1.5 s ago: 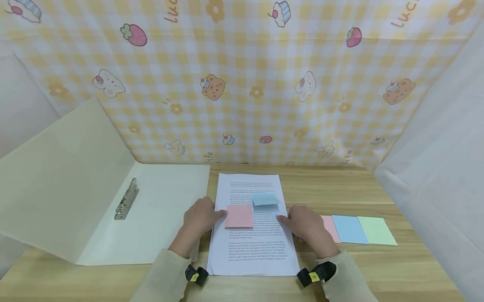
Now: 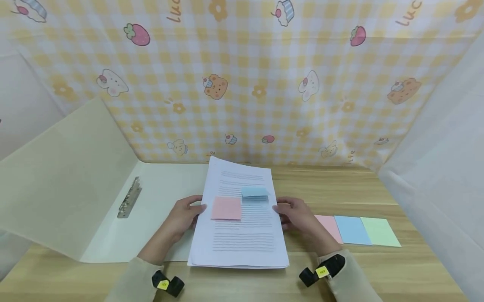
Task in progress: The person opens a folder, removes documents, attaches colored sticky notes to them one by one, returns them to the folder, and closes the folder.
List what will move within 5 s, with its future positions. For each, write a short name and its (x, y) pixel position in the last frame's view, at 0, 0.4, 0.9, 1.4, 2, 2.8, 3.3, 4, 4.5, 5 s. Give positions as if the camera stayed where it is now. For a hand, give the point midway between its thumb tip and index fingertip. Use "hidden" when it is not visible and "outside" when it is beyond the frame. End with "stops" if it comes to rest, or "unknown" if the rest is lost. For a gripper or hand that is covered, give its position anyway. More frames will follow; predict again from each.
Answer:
stack of printed documents with sticky notes: (239, 213) (232, 218) (232, 220) (231, 220) (234, 218) (244, 219) (234, 221) stops
cream folder with metal clip: (108, 195) (108, 195) (109, 196) (115, 198) (137, 203) (162, 207) (163, 207) (160, 210) (162, 215) (173, 216)
left hand: (202, 203) (178, 213) (141, 226) (150, 231) (173, 238) (194, 244) (184, 243) (178, 241) (182, 240) (192, 234)

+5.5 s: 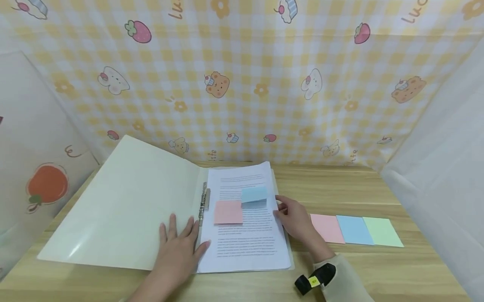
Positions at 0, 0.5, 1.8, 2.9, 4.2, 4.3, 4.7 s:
right hand: (272, 205) (261, 216) (254, 229) (254, 229) unknown

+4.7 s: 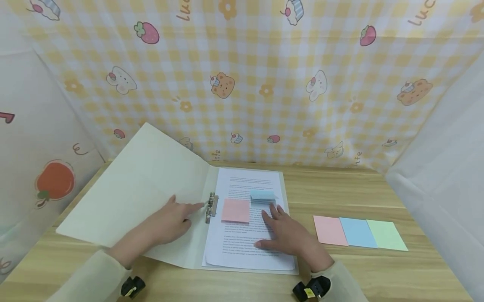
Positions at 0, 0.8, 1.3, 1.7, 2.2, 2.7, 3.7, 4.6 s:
cream folder with metal clip: (188, 202) (188, 202) (188, 202) (188, 202) (188, 202) (188, 202) (195, 202) (229, 201)
left hand: (193, 213) (197, 229) (199, 232) (197, 231) (197, 229) (175, 217) (131, 181) (234, 215)

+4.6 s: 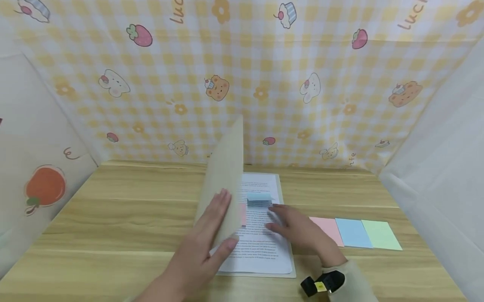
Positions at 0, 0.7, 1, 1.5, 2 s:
cream folder with metal clip: (225, 204) (244, 213) (246, 216) (247, 219) (245, 221)
left hand: (230, 219) (276, 246) (278, 255) (246, 235) unknown
right hand: (265, 217) (281, 188) (265, 205) unknown

